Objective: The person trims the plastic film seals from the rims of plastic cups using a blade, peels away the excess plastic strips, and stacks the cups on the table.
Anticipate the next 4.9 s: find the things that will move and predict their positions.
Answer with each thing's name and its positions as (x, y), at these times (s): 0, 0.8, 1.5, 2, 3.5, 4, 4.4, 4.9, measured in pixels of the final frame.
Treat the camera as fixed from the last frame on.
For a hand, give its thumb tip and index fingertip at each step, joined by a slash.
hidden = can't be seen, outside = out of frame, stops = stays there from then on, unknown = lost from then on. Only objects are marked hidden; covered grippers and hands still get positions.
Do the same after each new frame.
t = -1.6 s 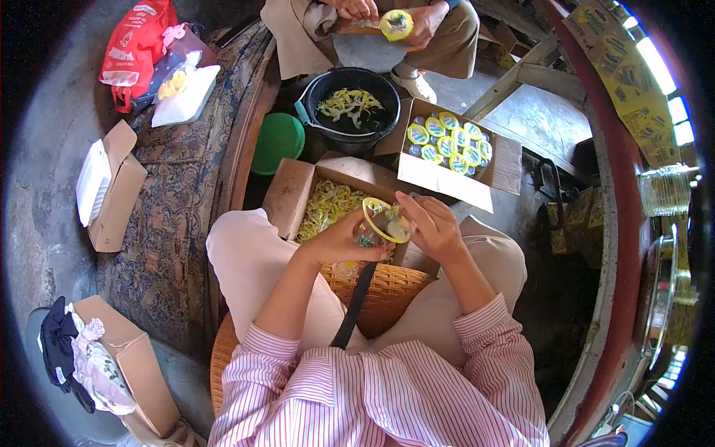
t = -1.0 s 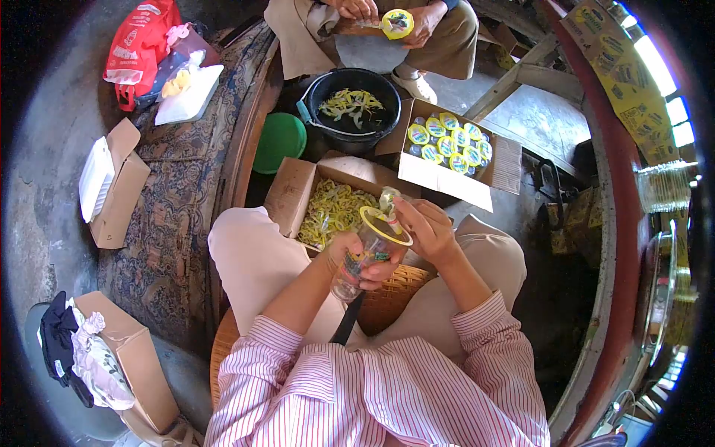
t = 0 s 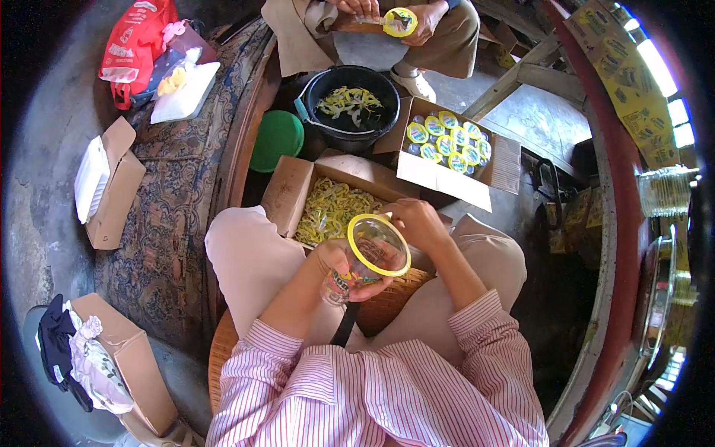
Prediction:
clear plastic cup with yellow rim: (366, 257) (318, 188) (353, 145) (667, 131) hidden hidden hidden hidden
flat metal blade: (385, 215) (390, 202) (483, 174) (656, 292) (654, 293) (654, 291) (652, 289) (648, 303)
left hand: (338, 273)/(388, 281) (305, 198)/(329, 152) (360, 176)/(341, 114) (651, 146)/(634, 68) unknown
right hand: (398, 219)/(385, 210) (398, 219)/(395, 187) (479, 198)/(501, 173) (659, 313)/(667, 296) (651, 320)/(668, 289) (653, 316)/(668, 289) (651, 314)/(669, 286) (653, 319)/(662, 290)

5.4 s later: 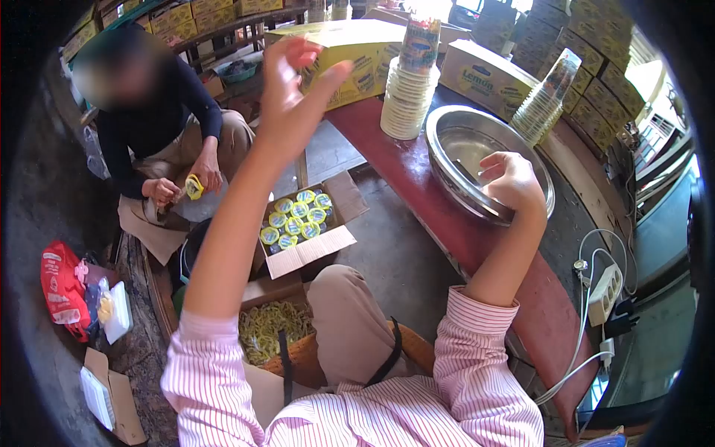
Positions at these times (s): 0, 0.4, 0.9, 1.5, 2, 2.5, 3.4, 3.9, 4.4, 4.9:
flat metal blade: (471, 179) (481, 176) (475, 167) (496, 157) (514, 137) (421, 168) (319, 209) (311, 213) (302, 217) (305, 213)
plastic cup with yellow lemon seal: (288, 241) (288, 241) (288, 241) (288, 241) (288, 241) (288, 241) (288, 241) (288, 241) (308, 224) (250, 228)
left hand: (348, 70)/(308, 42) (124, 446)/(159, 444) unknown
right hand: (490, 189)/(484, 166) (497, 191)/(485, 167) (495, 187)/(497, 154) (508, 174)/(516, 136) (526, 149)/(537, 121) (304, 163)/(300, 142) (317, 212)/(329, 206) (309, 219)/(319, 211) (300, 223)/(311, 216) (302, 220)/(315, 210)

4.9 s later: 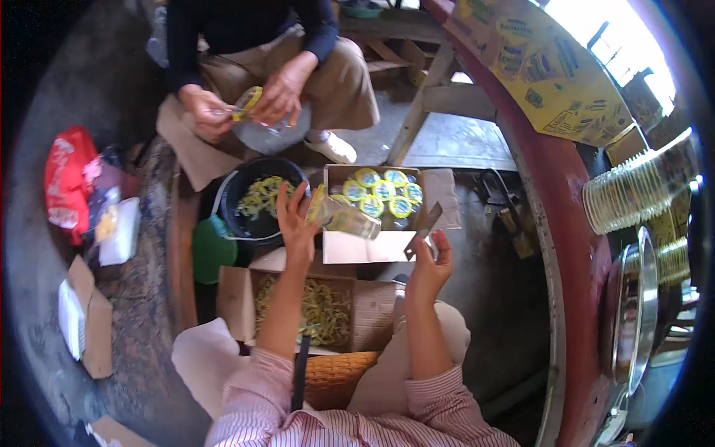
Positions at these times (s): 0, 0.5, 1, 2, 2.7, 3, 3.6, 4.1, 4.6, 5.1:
flat metal blade: (423, 230) (356, 265) (308, 298) (250, 331) (253, 328) (256, 326) (268, 329) (281, 329) (253, 346) (249, 347)
plastic cup with yellow lemon seal: (341, 216) (264, 319) (263, 328) (260, 321) (262, 321) (263, 322) (258, 317) (255, 319) (259, 336) (260, 336)
left hand: (319, 217)/(297, 185) (263, 327)/(245, 283) (285, 346)/(248, 305) (281, 335)/(241, 293) (285, 335)/(245, 292) (285, 339)/(247, 293) (282, 336)/(242, 289) (279, 340)/(241, 289) (280, 361)/(254, 299) (281, 362)/(256, 298)
right hand: (419, 239)/(436, 231) (356, 275)/(375, 254) (320, 315)/(322, 295) (275, 338)/(256, 333) (279, 337)/(259, 330) (283, 337)/(265, 329) (296, 342)/(278, 331) (315, 340)/(295, 332) (275, 345)/(254, 348) (271, 350)/(252, 349)

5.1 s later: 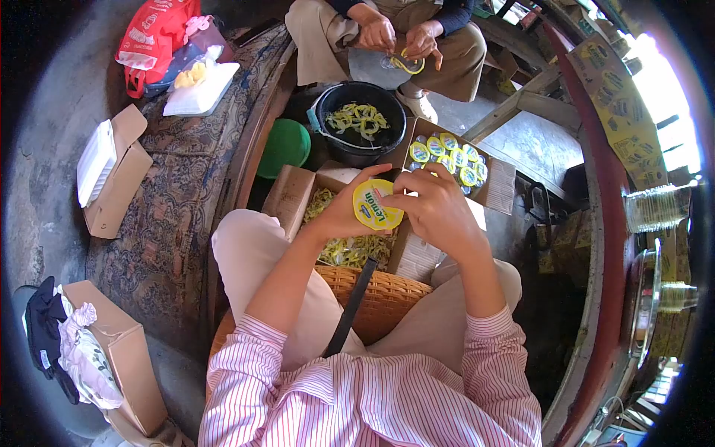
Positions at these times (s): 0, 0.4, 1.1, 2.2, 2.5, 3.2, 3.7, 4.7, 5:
flat metal blade: (383, 200) (385, 200) (384, 200) (434, 194) (446, 181) (446, 172) stops
plastic cup with yellow lemon seal: (378, 205) (380, 204) (380, 202) (366, 178) (363, 138) (367, 134) (366, 135) (365, 128) (362, 129)
left hand: (389, 237)/(390, 167) (390, 237)/(392, 166) (392, 233)/(391, 163) (384, 203)/(370, 146) (378, 152)/(363, 116) (371, 143)/(349, 113) (362, 143)/(358, 131) (359, 137)/(357, 123) (358, 135)/(355, 118)
right hand: (407, 209)/(388, 202) (406, 207)/(387, 202) (407, 199)/(393, 198) (446, 201)/(444, 185) (451, 186)/(454, 169) stops

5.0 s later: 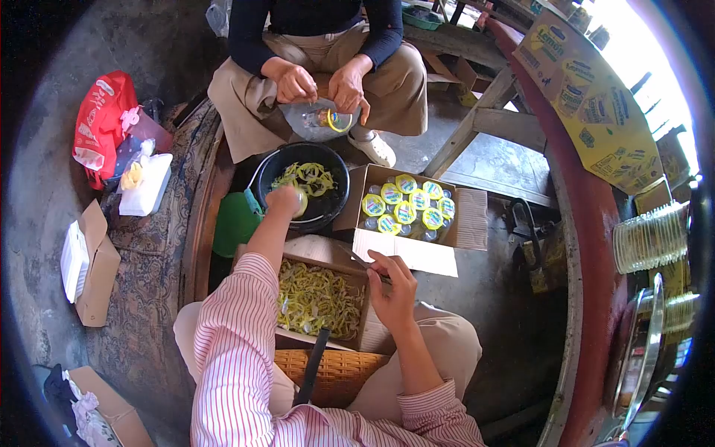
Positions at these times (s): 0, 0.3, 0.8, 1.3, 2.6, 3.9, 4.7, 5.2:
flat metal blade: (362, 263) (361, 260) (371, 264) (371, 274) (326, 327) stops
plastic cup with yellow lemon seal: (298, 202) (297, 207) (294, 194) (274, 232) (292, 314) (300, 317) (303, 322) (301, 323)
left hand: (294, 210)/(289, 190) (296, 205)/(290, 194) (304, 203)/(282, 186) (281, 239)/(259, 213) (315, 334)/(292, 305) (311, 333)/(288, 313) (316, 347)/(299, 309) (316, 348)/(301, 311)
right hand: (375, 271)/(373, 254) (374, 270)/(373, 252) (382, 271)/(380, 253) (368, 288)/(376, 266) (327, 335)/(333, 336) stops

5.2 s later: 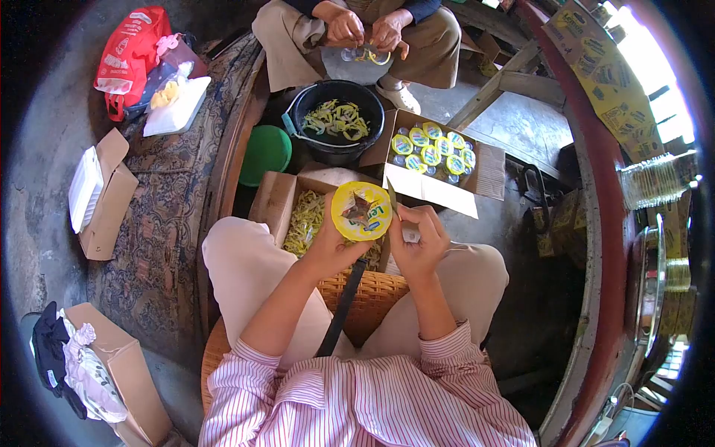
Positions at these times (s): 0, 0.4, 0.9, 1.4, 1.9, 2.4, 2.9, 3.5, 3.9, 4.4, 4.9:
left hand: (372, 240)/(363, 198) (374, 236)/(363, 197) (376, 252)/(366, 204) (383, 235)/(352, 186) (381, 237)/(345, 185) (378, 237)/(345, 186) (376, 238)/(343, 185) (375, 238)/(346, 187) (377, 236)/(347, 187) (376, 238)/(347, 187) (374, 238)/(357, 189)

